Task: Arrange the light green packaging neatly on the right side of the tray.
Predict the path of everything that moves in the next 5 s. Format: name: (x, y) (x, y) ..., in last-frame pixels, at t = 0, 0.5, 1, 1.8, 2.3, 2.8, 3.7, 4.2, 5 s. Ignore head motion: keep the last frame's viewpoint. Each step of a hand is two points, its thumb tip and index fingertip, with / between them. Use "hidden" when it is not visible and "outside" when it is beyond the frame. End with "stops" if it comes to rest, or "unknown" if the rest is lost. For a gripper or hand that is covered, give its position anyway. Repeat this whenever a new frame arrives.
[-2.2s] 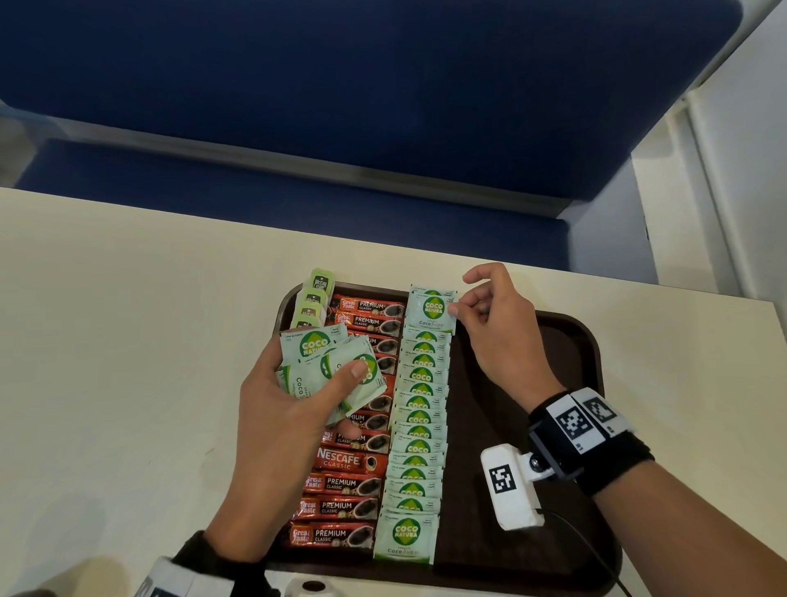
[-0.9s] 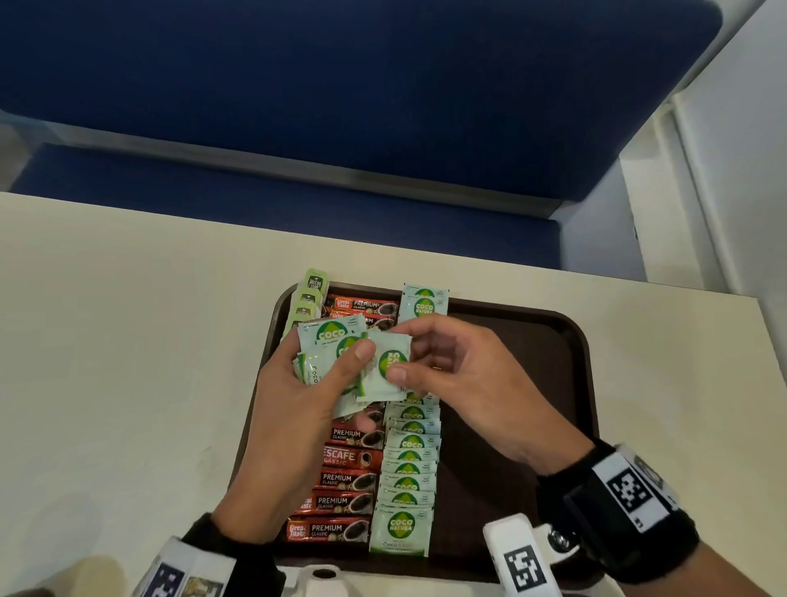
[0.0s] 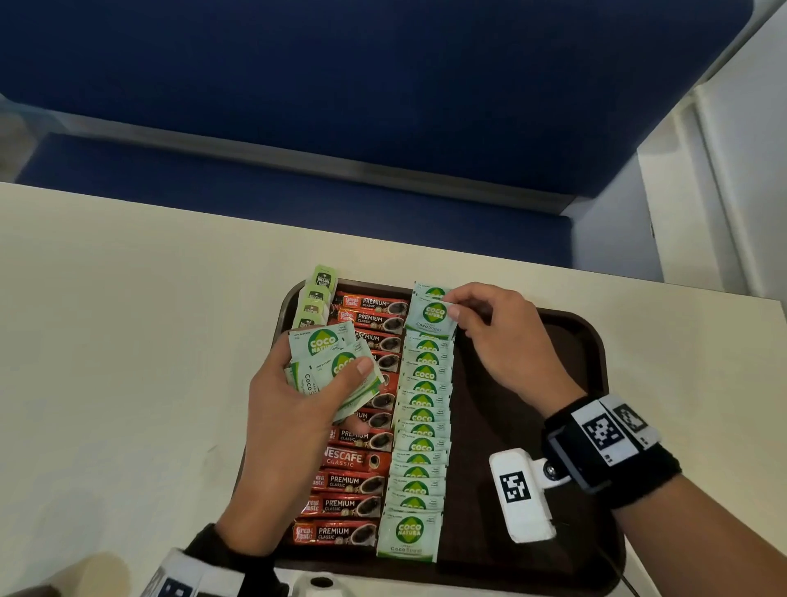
stack of light green Coco Natura sachets: (332, 366) (333, 360) (333, 359) (341, 357) (339, 360) (335, 362) (349, 370) (392, 371) (340, 370)
light green Coco Natura sachet: (338, 368) (337, 363) (337, 362) (382, 355) (455, 319) (430, 333) (431, 335) (427, 335) (422, 336)
light green Coco Natura sachet: hidden hidden hidden hidden hidden hidden (342, 373) (393, 392) (457, 329)
left hand: (366, 365)/(343, 336) (367, 361)/(342, 330) (365, 359)/(340, 328) (367, 341)/(366, 322) (372, 345)/(357, 328) (368, 347)/(352, 326) (385, 361)/(366, 336) (390, 362)/(397, 347) (350, 359)/(341, 342)
right hand: (452, 304)/(444, 302) (450, 310)/(444, 301) (452, 310)/(455, 292) (413, 356)/(409, 334) (476, 318)/(473, 318) (453, 324)/(451, 322) (455, 329)/(460, 325) (426, 350)/(424, 332) (464, 334)/(463, 299)

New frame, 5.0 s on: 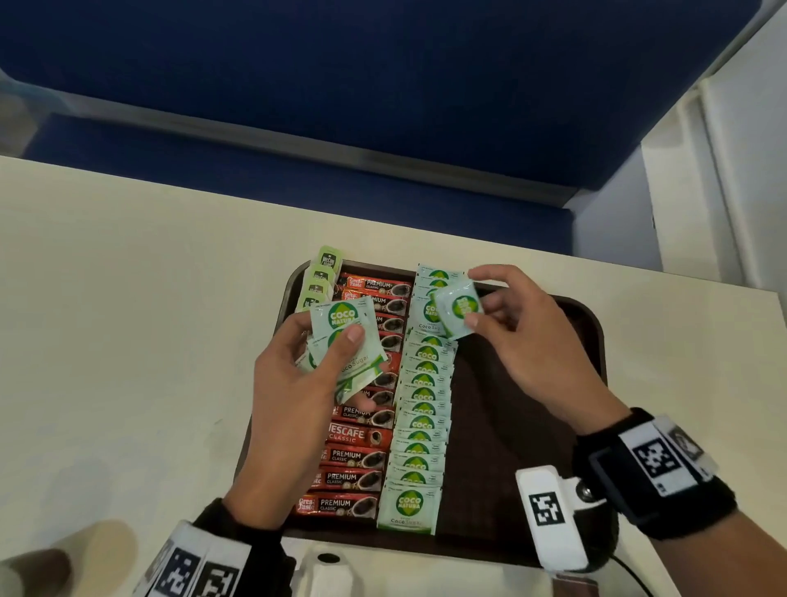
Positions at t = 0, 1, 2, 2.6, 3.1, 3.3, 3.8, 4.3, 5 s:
stack of light green Coco Natura sachets: (346, 345) (346, 352) (376, 349) (349, 352) (346, 370) (345, 369) (354, 371) (352, 382) (346, 387)
light green Coco Natura sachet: (460, 309) (433, 324) hidden hidden hidden hidden hidden hidden hidden
light green Coco Natura sachet: hidden hidden (398, 352) (444, 320) (430, 340) stops
light green Coco Natura sachet: (342, 320) (346, 329) (377, 320) (354, 326) (351, 345) (351, 344) (359, 346) (441, 323) (431, 355)
left hand: (355, 333)/(346, 317) (359, 339)/(349, 321) (384, 326)/(382, 318) (353, 315)/(354, 315) (351, 335)/(352, 335) (350, 335)/(349, 333) (360, 335)/(358, 336) (366, 340)/(367, 342) (358, 347)/(358, 350)
right hand: (466, 314)/(466, 279) (449, 315)/(440, 304) (419, 347)/(421, 314) (460, 319)/(456, 299) (447, 336)/(442, 324) (447, 338)/(441, 325) (456, 325)/(454, 308) (459, 326)/(459, 320) (445, 346)/(446, 338)

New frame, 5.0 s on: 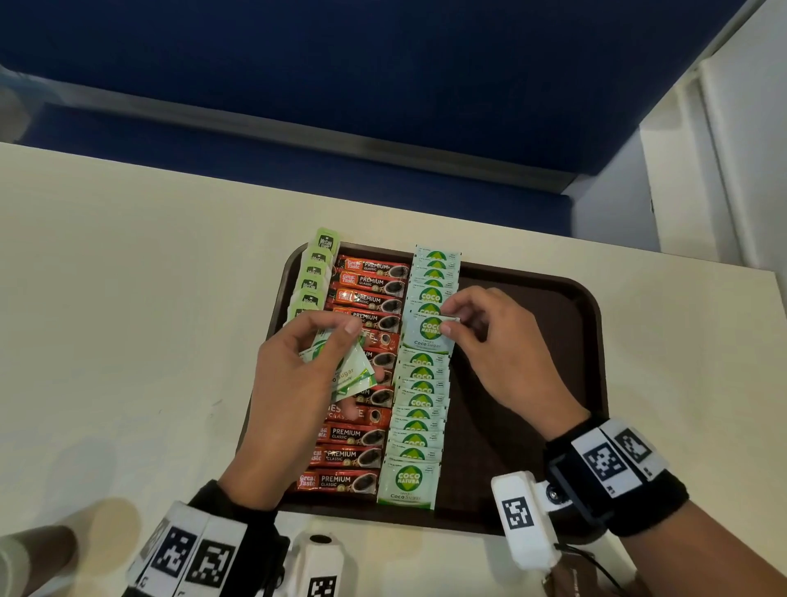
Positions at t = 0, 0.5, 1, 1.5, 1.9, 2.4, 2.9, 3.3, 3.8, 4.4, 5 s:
stack of light green Coco Natura sachets: (344, 363) (359, 361) (363, 356) (346, 359) (347, 358) (371, 368) (367, 371) hidden hidden hidden hidden
light green Coco Natura sachet: hidden (360, 357) (420, 338) (428, 343) (425, 345) hidden hidden hidden (425, 337) (425, 337) hidden
light green Coco Natura sachet: hidden hidden hidden hidden hidden (374, 353) (413, 354) (433, 346) (425, 361) (427, 339) (427, 339)
light green Coco Natura sachet: hidden hidden hidden hidden hidden hidden hidden (358, 345) (339, 339) (386, 346) (430, 340)
left hand: (356, 323)/(356, 327) (352, 338)/(371, 319) (383, 338)/(380, 313) (356, 337)/(356, 316) (355, 335)/(357, 317) (400, 347)/(375, 317) (395, 357)/(391, 337) (357, 331)/(353, 299) (343, 317)/(335, 302) (385, 345)/(372, 304) (411, 356)/(405, 348)
right hand: (443, 325)/(444, 316) (445, 309)/(458, 294) (437, 332)/(430, 317) (444, 338)/(443, 329) (438, 342)/(437, 328) (411, 346)/(409, 322) (431, 352)/(429, 343) (453, 345)/(455, 333) (444, 358)/(439, 348) (446, 330)/(439, 324) (453, 348)/(453, 332)

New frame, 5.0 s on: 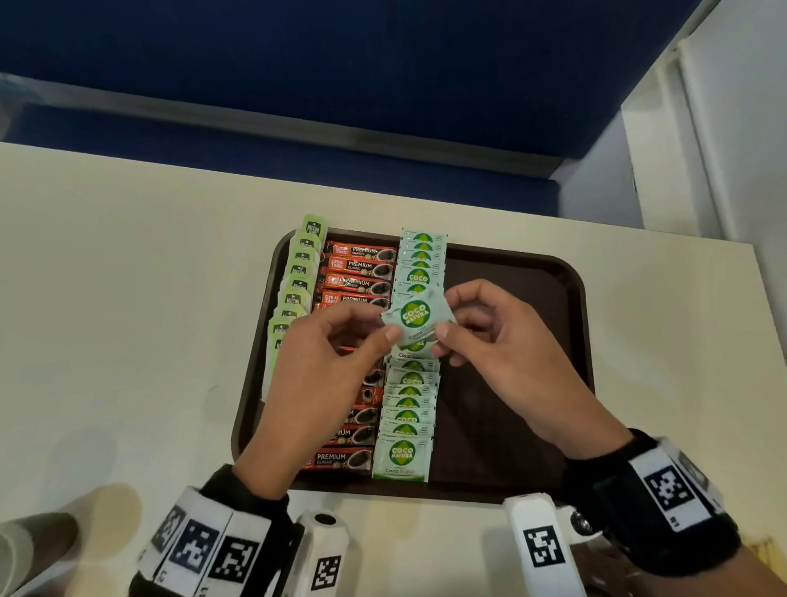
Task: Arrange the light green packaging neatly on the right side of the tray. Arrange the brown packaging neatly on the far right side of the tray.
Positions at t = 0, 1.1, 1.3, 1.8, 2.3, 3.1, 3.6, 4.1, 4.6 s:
light green Coco Natura sachet: (417, 316) (414, 346) stops
left hand: (398, 332)/(393, 324) (398, 337)/(386, 346) (397, 339)/(384, 349) (394, 330)/(388, 324) (588, 557)/(596, 533) outside/(609, 535) outside/(625, 576) outside (651, 577)/(646, 559)
right hand: (439, 323)/(439, 308) (433, 352)/(443, 345) (433, 352)/(444, 344) (461, 346)/(469, 340) (735, 594)/(745, 573) outside outside outside outside

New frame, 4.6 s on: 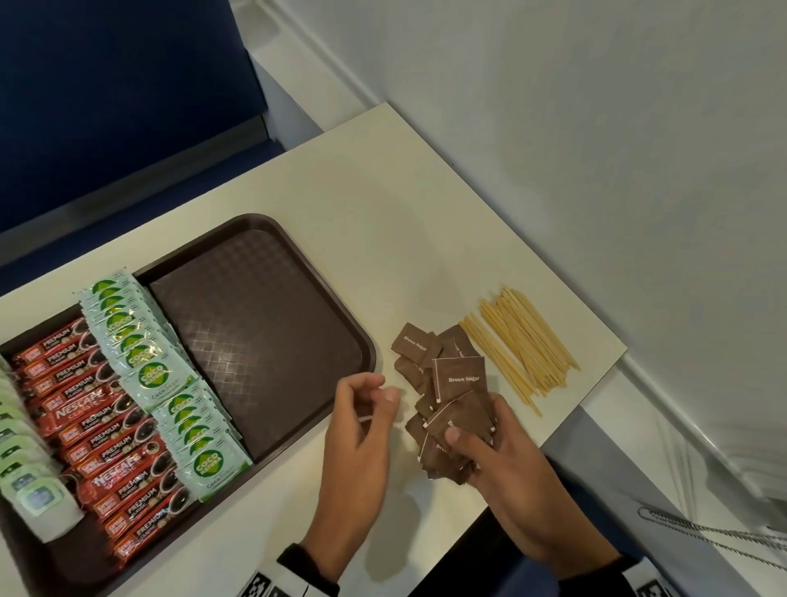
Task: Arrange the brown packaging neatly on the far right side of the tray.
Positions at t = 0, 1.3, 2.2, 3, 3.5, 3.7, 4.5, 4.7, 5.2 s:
bunch of brown sugar sachets: (455, 421) (94, 325) (32, 354) outside (0, 394) (5, 393) (10, 377) (2, 385) (3, 400)
brown sugar sachet: hidden (71, 300) (113, 241) (106, 265) (107, 266) (105, 266) (89, 261) stops
brown sugar sachet: hidden hidden (193, 320) (193, 320) (193, 320) (193, 320) (212, 312) (213, 311) (169, 285)
brown sugar sachet: hidden (95, 289) (23, 322) outside outside outside (6, 344) outside outside
brown sugar sachet: hidden hidden (83, 337) (53, 363) (55, 373) (59, 373) (70, 359) (63, 365) (63, 376)
left hand: (389, 389)/(389, 379) (103, 312)/(98, 291) (52, 348)/(33, 326) (21, 377)/outside (22, 388)/outside (31, 386)/(4, 364) (43, 373)/(16, 346) (36, 380)/(9, 353) (22, 395)/(1, 368)
right hand: (451, 432)/(451, 398) (169, 314)/(183, 292) (189, 236)/(183, 228) (175, 255)/(164, 248) (168, 255)/(160, 245) (164, 255)/(156, 240) (243, 330)/(238, 299) (229, 323)/(238, 285) (202, 283)/(178, 270)

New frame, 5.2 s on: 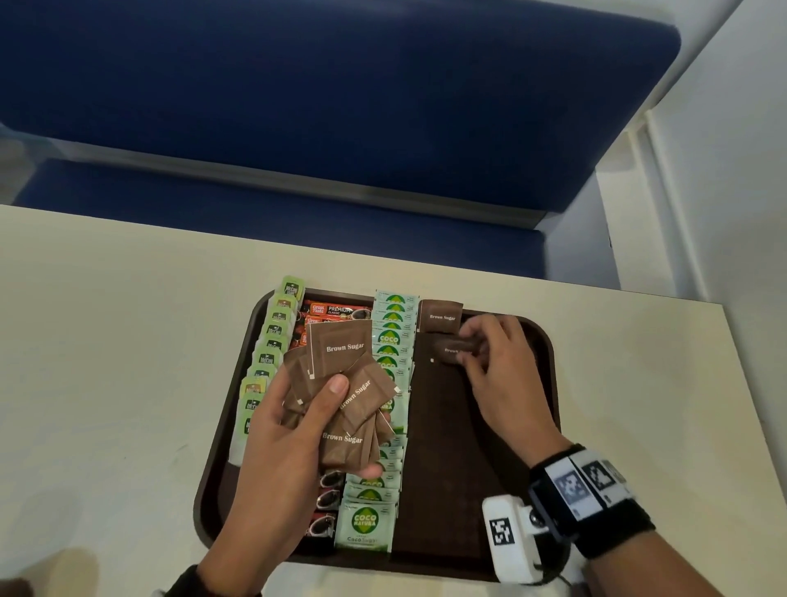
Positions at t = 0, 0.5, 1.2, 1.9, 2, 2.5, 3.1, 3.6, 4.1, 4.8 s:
bunch of brown sugar sachets: (341, 394) (363, 349) (369, 314) (405, 351) (402, 348) (370, 342) (364, 343) (369, 348) (373, 352) (365, 357)
brown sugar sachet: (454, 351) (439, 328) (440, 325) (439, 321) stops
brown sugar sachet: (341, 347) (366, 305) (370, 273) (430, 305) (445, 301) (441, 340) (440, 334) (436, 340) stops
brown sugar sachet: (368, 391) (387, 348) (391, 311) (430, 353) (428, 350) (397, 337) (390, 339) (395, 343) (458, 340) (438, 352)
left hand: (341, 387)/(338, 349) (365, 337)/(362, 308) (370, 302)/(365, 278) (415, 335)/(410, 302) (408, 334)/(405, 303) (379, 327)/(375, 303) (369, 328)/(367, 304) (378, 332)/(375, 308) (386, 333)/(383, 313) (376, 339)/(373, 316)
right hand: (463, 356)/(460, 337) (448, 335)/(450, 305) (447, 332)/(459, 300) (440, 305)/(446, 287) (458, 306)/(464, 290) (453, 343)/(459, 327) (451, 335)/(464, 318) (451, 324)/(470, 313) (471, 338)/(475, 327) (438, 364)/(456, 330)

